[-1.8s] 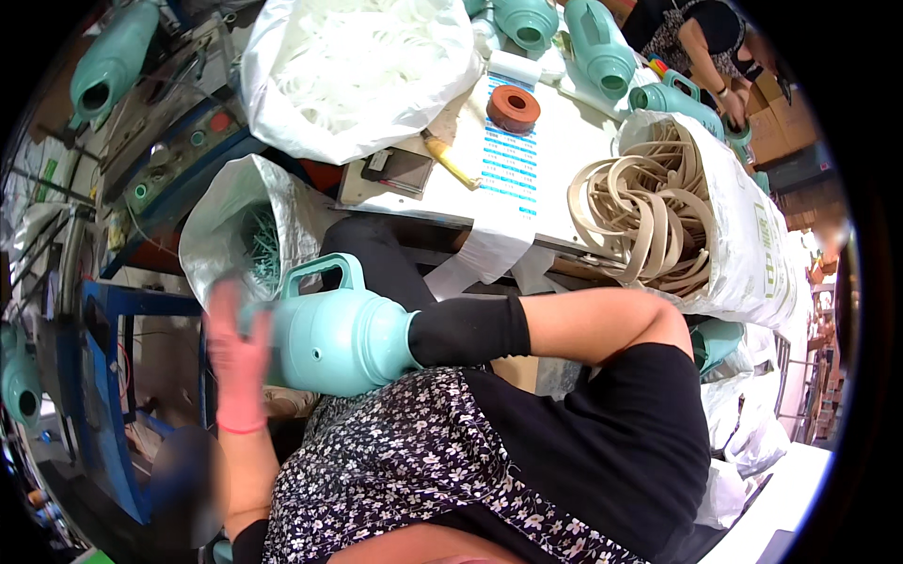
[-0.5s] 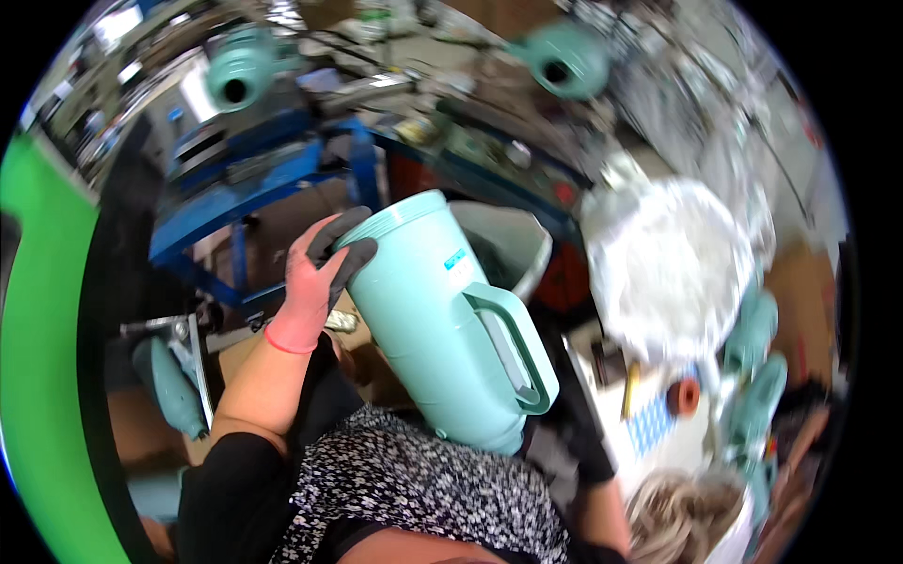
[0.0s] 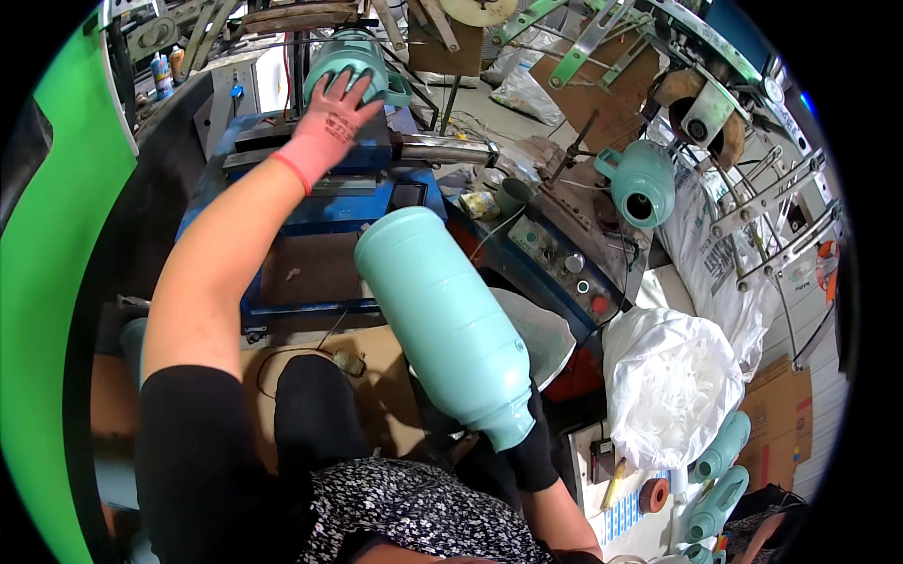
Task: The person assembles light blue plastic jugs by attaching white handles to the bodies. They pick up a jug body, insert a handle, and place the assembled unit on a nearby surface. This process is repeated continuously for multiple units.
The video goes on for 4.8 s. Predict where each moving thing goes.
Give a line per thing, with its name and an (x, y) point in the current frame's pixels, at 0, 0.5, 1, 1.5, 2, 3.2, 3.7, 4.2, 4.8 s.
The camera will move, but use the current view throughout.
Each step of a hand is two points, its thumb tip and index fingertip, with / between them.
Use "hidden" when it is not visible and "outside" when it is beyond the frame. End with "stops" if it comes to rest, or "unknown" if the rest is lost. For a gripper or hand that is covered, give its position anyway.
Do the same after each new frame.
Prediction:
light blue plastic jug: (446, 324) (356, 146) (331, 91) (382, 116) stops
light blue plastic jug: (347, 68) (154, 217) (174, 296) (293, 293) (392, 273) (654, 193) (657, 189) (663, 210) hidden
light blue plastic jug: (642, 183) (642, 183) (642, 183) (642, 183) (650, 199) (645, 450) (604, 428) (564, 411) (390, 360)
left hand: (362, 145)/(386, 104) (157, 349)/(104, 352) (166, 404)/(120, 391) (221, 404)/(200, 382) (264, 374)/(261, 340) (632, 219)/(610, 179) (642, 209)/(612, 168) (616, 232)/(604, 205) (301, 335)/(310, 303)
right hand: (505, 405)/(515, 365) (434, 210)/(450, 171) (357, 119)/(360, 96) (570, 267)/(599, 242) (623, 237)/(626, 212) outside/(621, 538) (607, 543)/(620, 514) (578, 528)/(593, 501) (583, 457)/(592, 450)

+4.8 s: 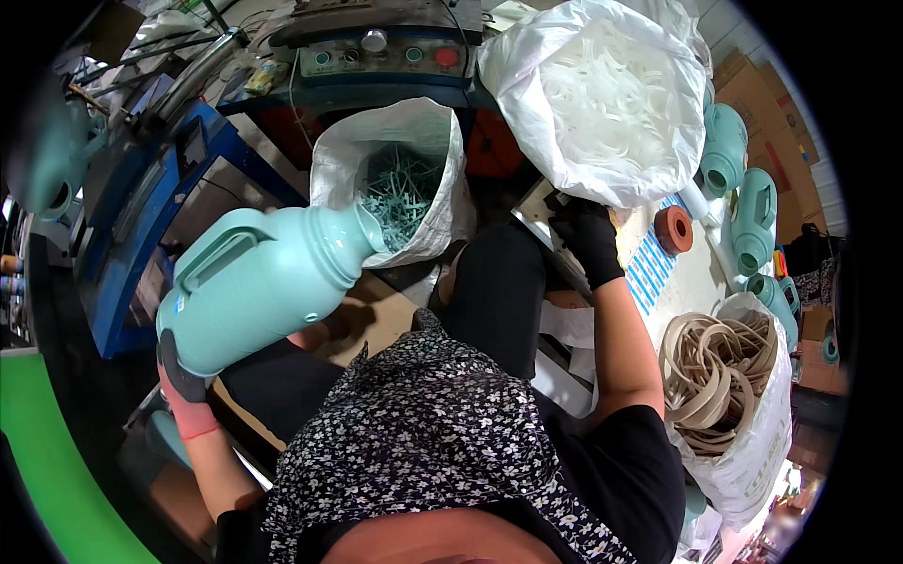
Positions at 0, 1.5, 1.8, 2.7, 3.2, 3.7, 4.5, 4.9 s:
light blue plastic jug: (265, 286) (190, 238) (157, 278) (199, 258) (204, 228) (208, 228) (228, 241) (241, 257)
dark foot switch with cable: (564, 214) (270, 278) (280, 282) hidden hidden hidden hidden hidden
white sack of teal plastic scraps: (392, 180) (392, 180) (392, 180) (392, 180) (417, 172) (424, 164) (386, 185) (407, 171)
left hand: (181, 342)/(171, 312) (192, 322)/(175, 309) (175, 349)/(179, 324) (218, 334)/(189, 317) (188, 318)/(182, 302) (177, 317)/(178, 290) (180, 314)/(185, 284) (201, 335)/(202, 305)
right hand: (555, 224)/(561, 210) (272, 302)/(266, 262) (276, 294)/(278, 271) (401, 284)/(407, 270) (357, 254)/(353, 228) (389, 228)/(383, 226) (386, 283)/(374, 258) (417, 276)/(409, 253)

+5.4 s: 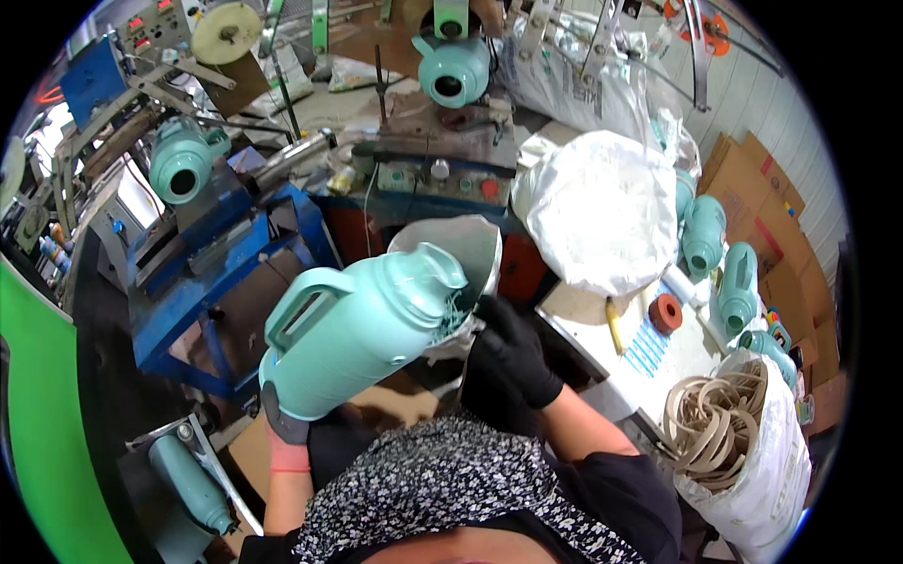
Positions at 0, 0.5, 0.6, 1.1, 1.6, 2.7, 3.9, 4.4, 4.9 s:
light blue plastic jug: (360, 331) (476, 357) (482, 379) (438, 358) (434, 364) (377, 392) (430, 395) (507, 348) (729, 254)
cream curved jug handle: hidden hidden hidden hidden (731, 367) (384, 216) (399, 246) (429, 326) hidden
left hand: (271, 377)/(279, 351) (387, 398)/(369, 313) (424, 401)/(418, 307) (379, 342)/(360, 285) (375, 359)/(356, 294) (391, 452)/(337, 406) (392, 315)/(388, 296) (385, 318)/(402, 308) (461, 317)/(462, 290)
right hand: (481, 334)/(482, 307) (476, 383)/(473, 363) (480, 376)/(475, 341) (666, 467)/(694, 471) (714, 375)/(721, 377) (422, 279)/(411, 286) (466, 432)/(469, 341) (547, 385)/(590, 306) (728, 318)/(737, 312)

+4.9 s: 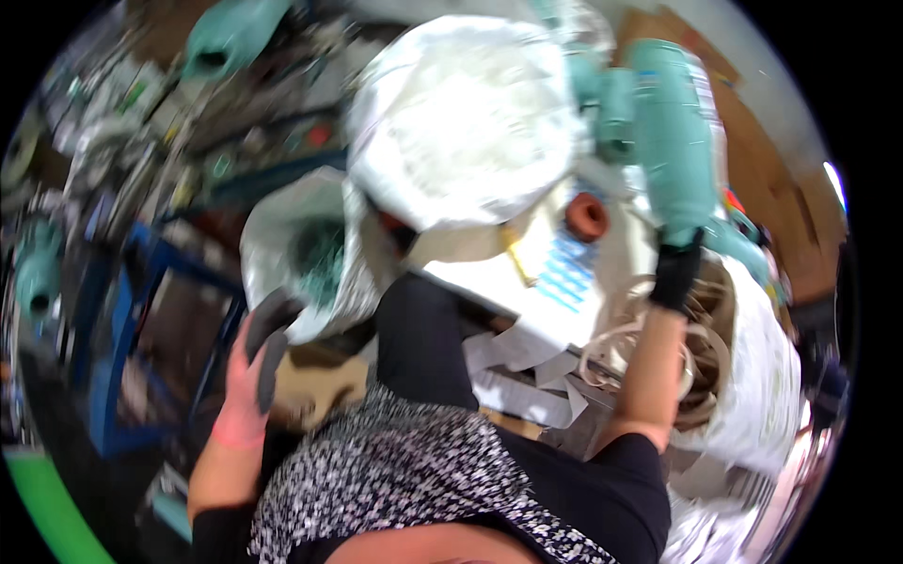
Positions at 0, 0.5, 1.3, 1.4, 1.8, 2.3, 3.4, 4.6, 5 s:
light blue plastic jug: (672, 138) (653, 123) (685, 133) stops
light blue plastic jug: (174, 533) (174, 533) (201, 527) (200, 528) (138, 456) (218, 479) (259, 485) (316, 342) (261, 218)
left hand: (285, 336)/(283, 298) (220, 478)/(210, 467) (227, 547)/(226, 533) (224, 553)/(222, 540) outside/(182, 558) (301, 439)/(228, 393) (325, 469)/(244, 411) (443, 377)/(448, 304) (295, 246)/(266, 192)
right hand: (681, 222)/(693, 211) (630, 111)/(650, 91) (355, 328)/(331, 304) (348, 343)/(323, 321) (294, 362)/(267, 345) (306, 451)/(269, 440) (316, 477)/(300, 461) (419, 395)/(428, 355) (445, 160)/(435, 132)

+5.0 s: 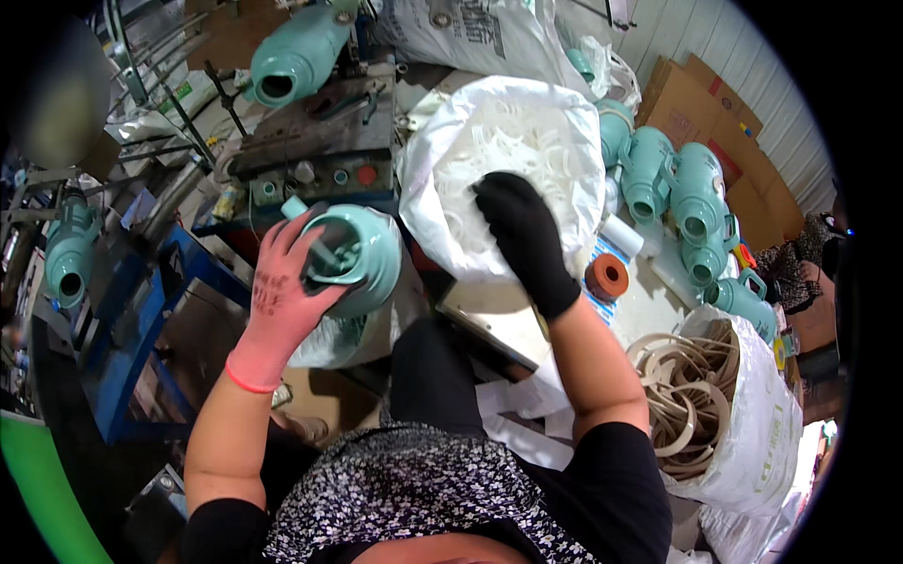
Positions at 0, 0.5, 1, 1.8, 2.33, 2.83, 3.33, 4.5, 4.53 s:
light blue plastic jug: (350, 257) (244, 245) (308, 433) (389, 433) (389, 407) (274, 377) (263, 365) (245, 417) (245, 418)
white plastic ring: hidden (531, 170) (351, 432) hidden hidden hidden hidden hidden hidden
left hand: (355, 282)/(337, 229) (267, 294)/(233, 276) (367, 453)/(351, 384) (413, 450)/(427, 396) (298, 367)/(300, 357) (161, 304)/(174, 294) (167, 257)/(175, 244) (152, 363)/(162, 352) (151, 365)/(160, 355)
right hand: (492, 221)/(486, 194) (527, 172)/(544, 181) (376, 451)/(356, 444) (444, 471)/(442, 467) (599, 290)/(605, 269) (568, 309)/(575, 287) (556, 318)/(559, 303) (554, 367)/(561, 358) (553, 368)/(560, 362)

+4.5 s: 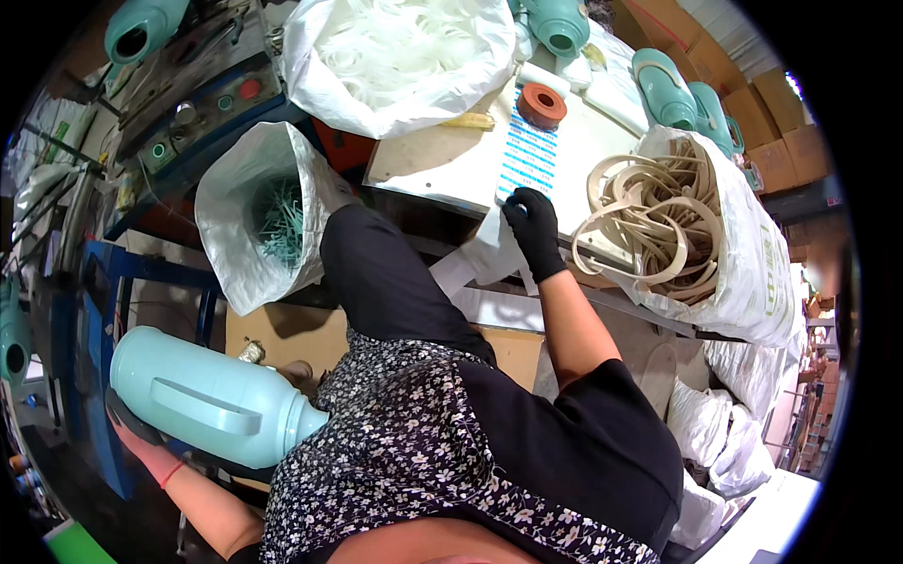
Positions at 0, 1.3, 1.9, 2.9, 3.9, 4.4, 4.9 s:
light blue plastic jug: (13, 333) (13, 333) (95, 537) (276, 354) (238, 118) (153, 8) (172, 7)
light blue plastic jug: (147, 24) (147, 24) (147, 24) (147, 24) (50, 178) (120, 409) (134, 437)
light blue plastic jug: (212, 398) (154, 334) (14, 384) hidden hidden hidden hidden
left hand: (110, 399)/(115, 384) (46, 340)/(26, 323) outside (246, 381)/(169, 348) (81, 307)/(26, 318) (199, 499)/(169, 524) (208, 528)/(189, 543)
right hand: (506, 212)/(510, 204) (258, 316)/(231, 266) (36, 344)/(29, 328) (317, 341)/(271, 248) (328, 170)/(299, 179) (166, 3)/(147, 19) (163, 32)/(155, 23)

